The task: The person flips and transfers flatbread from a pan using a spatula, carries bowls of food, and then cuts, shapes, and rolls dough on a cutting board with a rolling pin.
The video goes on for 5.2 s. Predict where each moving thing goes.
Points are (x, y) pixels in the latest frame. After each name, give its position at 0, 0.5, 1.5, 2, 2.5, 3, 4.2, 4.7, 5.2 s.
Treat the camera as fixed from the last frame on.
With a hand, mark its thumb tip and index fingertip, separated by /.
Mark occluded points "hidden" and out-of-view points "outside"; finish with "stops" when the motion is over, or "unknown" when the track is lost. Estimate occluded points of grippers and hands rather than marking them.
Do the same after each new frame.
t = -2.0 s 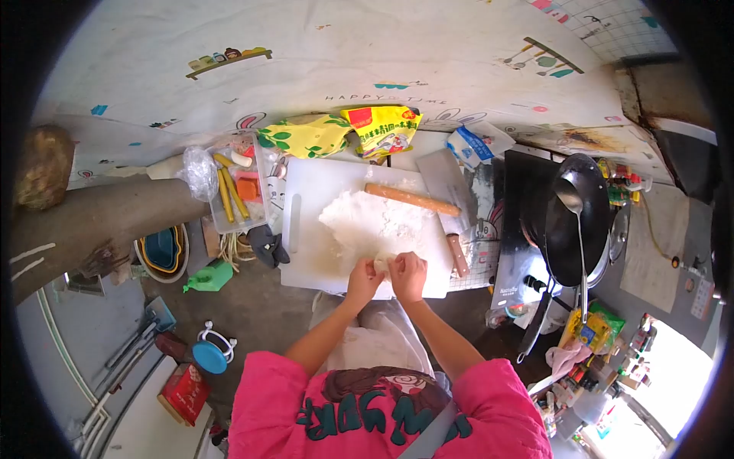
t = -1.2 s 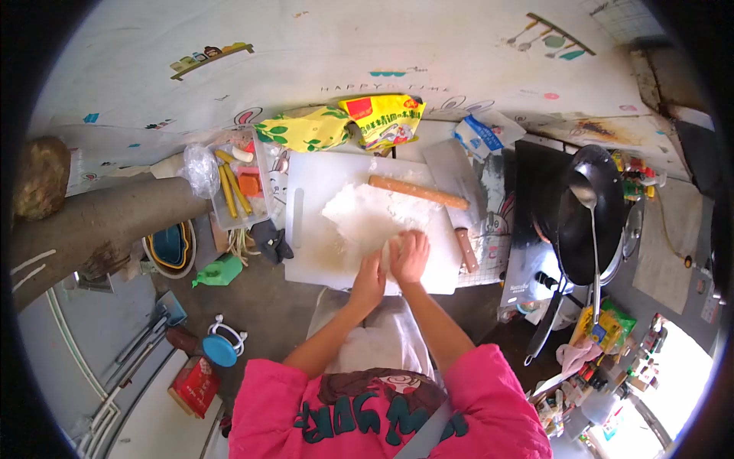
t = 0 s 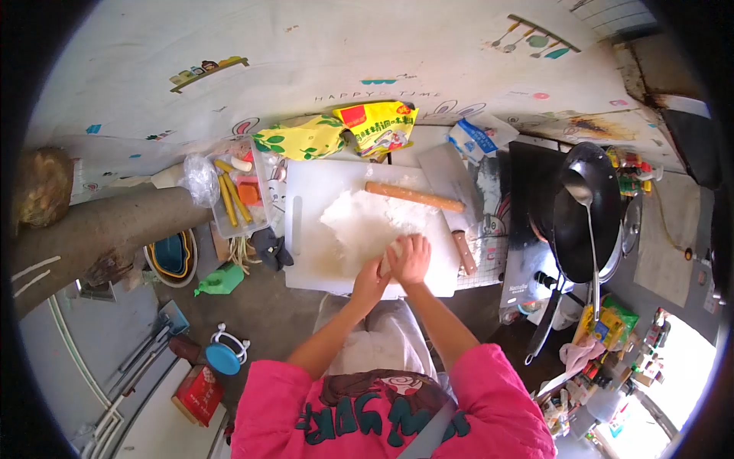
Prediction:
cleaver with wooden handle: (452, 201) (452, 201) (450, 204) (471, 242) (461, 270) (422, 271) (428, 279) (428, 282) (436, 279)
wooden rolling pin: (415, 196) (415, 196) (421, 196) (425, 178) (419, 188) stops
round white dough ball: (391, 257) (371, 258) (368, 261) (368, 261) (368, 261) (368, 261) (372, 254) stops
left hand: (391, 275)/(384, 259) (375, 281)/(361, 252) (401, 196)/(411, 183) (404, 190)/(410, 176) (452, 246)/(468, 231) (430, 265)/(437, 260) (373, 280)/(379, 268) (375, 277)/(379, 270) (376, 262)/(372, 258)
right hand: (391, 248)/(400, 243) (387, 252)/(389, 247) (463, 255)/(471, 239) (471, 298)/(479, 291) (458, 323)/(451, 331) (438, 327)/(437, 336) (431, 337)/(430, 344) (431, 339)/(430, 347) (433, 336)/(432, 340)

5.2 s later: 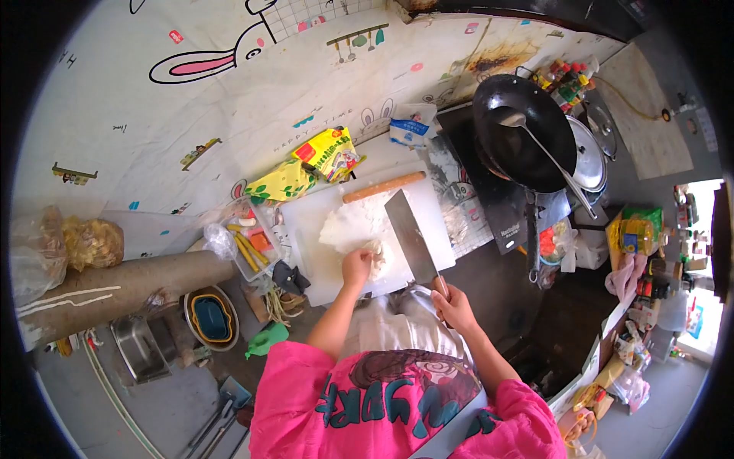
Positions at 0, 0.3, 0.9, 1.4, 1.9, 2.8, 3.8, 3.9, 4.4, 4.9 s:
cleaver with wooden handle: (414, 243) (420, 244) (406, 252) (401, 251) (402, 275) (383, 264) (434, 230) (444, 227) (439, 219) (438, 210)
left hand: (371, 256)/(368, 255) (366, 252)/(360, 249) (386, 272)/(382, 255) (376, 264)/(369, 250) (373, 261)/(368, 254) (369, 261)/(366, 253) (353, 272)/(335, 259) (352, 268)/(334, 258) (344, 259)/(330, 251) (339, 254)/(328, 250)
right hand: (432, 292)/(436, 298) (436, 293)/(438, 300) (433, 296)/(444, 300) (430, 299)/(444, 302) (431, 307)/(441, 304) (416, 295)/(427, 290) (443, 280)/(452, 275) (447, 276)/(457, 270) (437, 266)/(446, 259) (418, 265)/(437, 246)

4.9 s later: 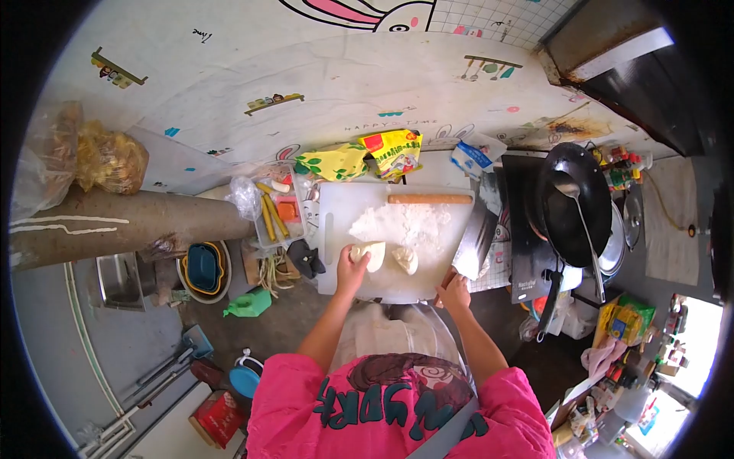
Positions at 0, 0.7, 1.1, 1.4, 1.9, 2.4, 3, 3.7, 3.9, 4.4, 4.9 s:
cleaver with wooden handle: (473, 243) (473, 244) (473, 244) (473, 244) (473, 244) (473, 244) (473, 244) (474, 244) (477, 247) (415, 280) (406, 278)
round white dough ball: (406, 259) (405, 254) (403, 261) (403, 276) (402, 274) (402, 272) (402, 271) (398, 265) (396, 263) stops
large white dough piece: (369, 255) (384, 219) stops
left hand: (368, 253)/(357, 245) (379, 222)/(369, 204) (379, 248)/(379, 242) (396, 254)/(413, 254) (387, 255)/(410, 254) (391, 252)/(406, 260) (402, 272)/(402, 265) (398, 273)/(387, 258) (393, 271)/(383, 256) (389, 268)/(382, 258) (391, 270)/(384, 262)
right hand: (436, 288)/(458, 276) (412, 266)/(417, 244) (399, 270)/(405, 248) (403, 267)/(412, 245) (389, 281)/(390, 257) (421, 266)/(421, 242) (413, 261)/(410, 257) (444, 281)/(465, 262) (456, 290)/(473, 275) (432, 322)/(436, 307) (427, 317)/(430, 304)

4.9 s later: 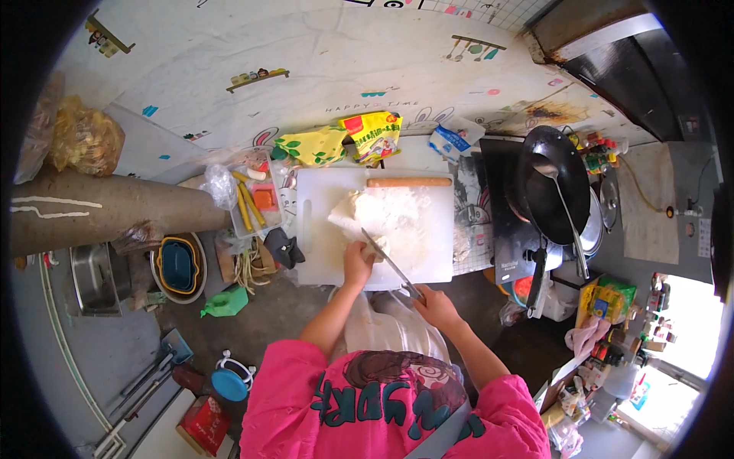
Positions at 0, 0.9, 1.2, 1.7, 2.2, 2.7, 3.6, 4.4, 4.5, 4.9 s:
cleaver with wooden handle: (390, 262) (419, 244) (449, 239) (443, 237) stops
round white dough ball: (372, 249) (363, 250) (365, 245) (355, 251) (362, 254) (371, 239) (386, 212) (403, 238) (400, 244) (390, 259)
left hand: (373, 255)/(366, 247) (363, 251)/(355, 242) (364, 247)/(361, 233) (362, 251)/(358, 244) (357, 254)/(352, 237) (371, 244)/(392, 237) (367, 245)/(375, 247) (382, 246)/(384, 244) (382, 248)/(385, 247) (380, 233)/(398, 239)
right hand: (414, 301)/(416, 287) (431, 290)/(440, 272) (449, 283)/(456, 264) (393, 259)/(396, 234) (371, 241)/(375, 217) (366, 263)/(361, 240) (387, 221)/(387, 205) (404, 243)/(402, 233) (403, 247)/(402, 235) (392, 257)/(392, 242)

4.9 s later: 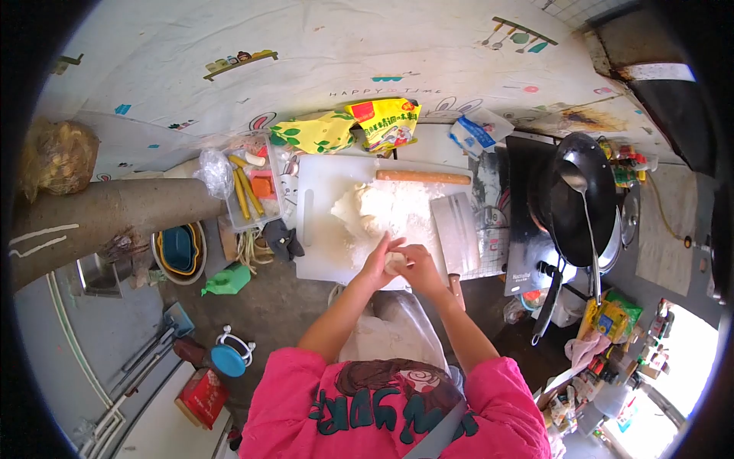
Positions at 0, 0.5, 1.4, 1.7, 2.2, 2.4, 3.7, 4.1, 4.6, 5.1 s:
round white dough ball: (395, 264) hidden hidden hidden hidden (376, 274) hidden hidden hidden hidden
left hand: (386, 234)/(405, 241) (393, 238)/(409, 233) (392, 237)/(411, 233) (381, 228)/(413, 226) (381, 235)/(403, 226) (370, 227)/(404, 219) (363, 241)/(394, 231) (377, 242)/(406, 226) (372, 242)/(404, 230) (377, 247)/(411, 241)
right hand: (396, 264)/(398, 246) (372, 281)/(379, 241) (397, 238)/(398, 210) (381, 286)/(396, 242) (385, 248)/(389, 211) (365, 288)/(383, 237) (363, 299)/(377, 238) (344, 299)/(355, 225) (349, 328)/(356, 260) (360, 296)/(375, 245)

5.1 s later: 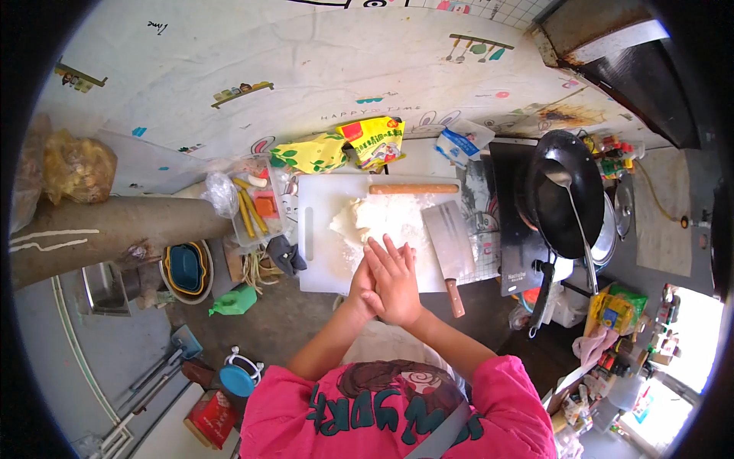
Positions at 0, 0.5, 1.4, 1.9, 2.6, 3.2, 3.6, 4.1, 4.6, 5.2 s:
round white dough ball: hidden (380, 277) (396, 220) (400, 253) hidden hidden (395, 250) (391, 255) (397, 252) (392, 247)
small white dough piece: (367, 235) (367, 235) (367, 235) (362, 237) (338, 222) stops
left hand: (371, 252)/(403, 245) (353, 246)/(385, 232) (370, 259)/(359, 246) (368, 244)/(353, 230) (363, 245)/(351, 223) (372, 262)/(374, 242) (385, 251)/(386, 242) (385, 252)/(388, 255) (396, 269)/(399, 246) (406, 269)/(405, 242)
right hand: (356, 295)/(367, 249) (396, 264)/(395, 250) (401, 229)/(403, 210) (396, 264)/(398, 245) (370, 240)/(384, 212) (374, 237)/(385, 209) (395, 221)/(399, 205) (422, 227)/(416, 225) (438, 264)/(448, 254) (443, 286)/(464, 266)

